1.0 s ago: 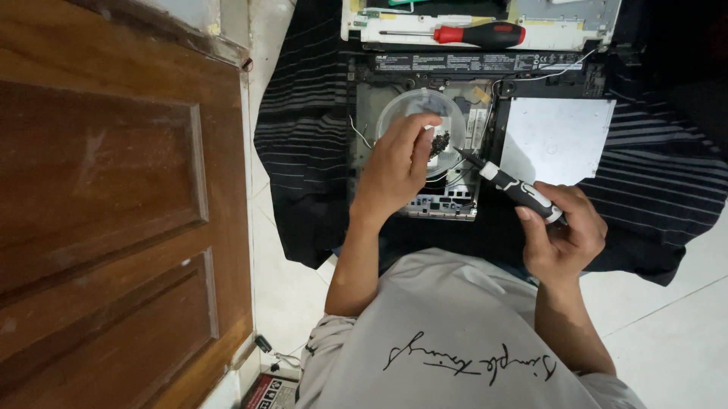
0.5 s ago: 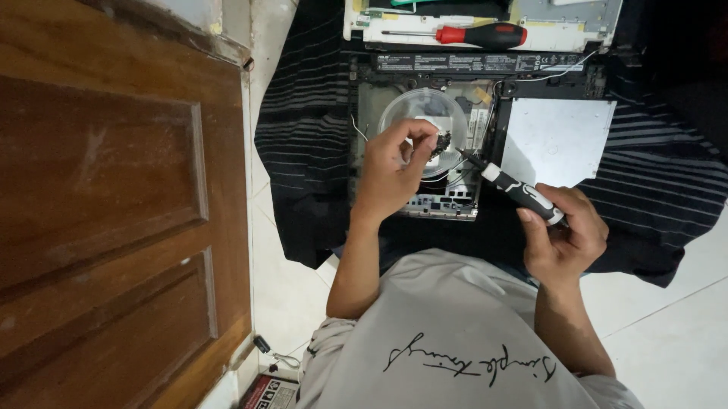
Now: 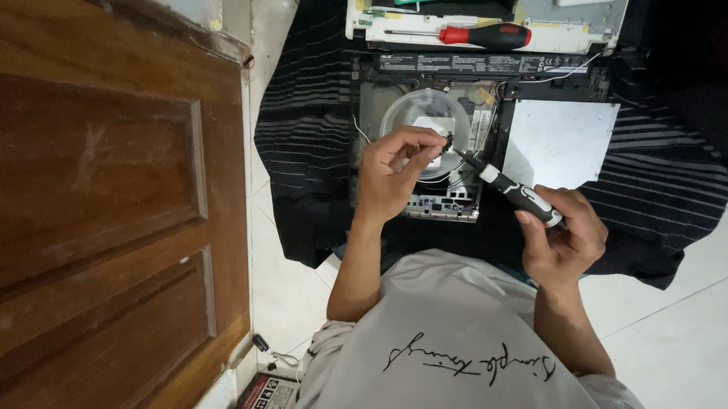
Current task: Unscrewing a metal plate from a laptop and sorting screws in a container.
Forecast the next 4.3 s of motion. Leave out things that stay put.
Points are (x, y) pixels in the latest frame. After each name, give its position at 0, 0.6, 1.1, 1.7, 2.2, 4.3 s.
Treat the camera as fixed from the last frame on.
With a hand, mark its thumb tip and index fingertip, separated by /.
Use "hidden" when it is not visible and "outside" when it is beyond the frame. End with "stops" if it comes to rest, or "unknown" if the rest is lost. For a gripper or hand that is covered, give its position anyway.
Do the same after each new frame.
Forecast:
black and white screwdriver: (516, 193) (510, 201) (508, 202) (501, 199) (574, 175) (606, 145)
left hand: (437, 149)/(442, 145) (446, 169)/(433, 167) (446, 172)/(426, 174) (442, 158)/(436, 152) (438, 136)/(435, 124) unknown
right hand: (519, 209)/(542, 192) (516, 216)/(534, 197) (514, 219)/(533, 200) (505, 214)/(525, 197) (586, 189)/(599, 178) (594, 152)/(617, 143)

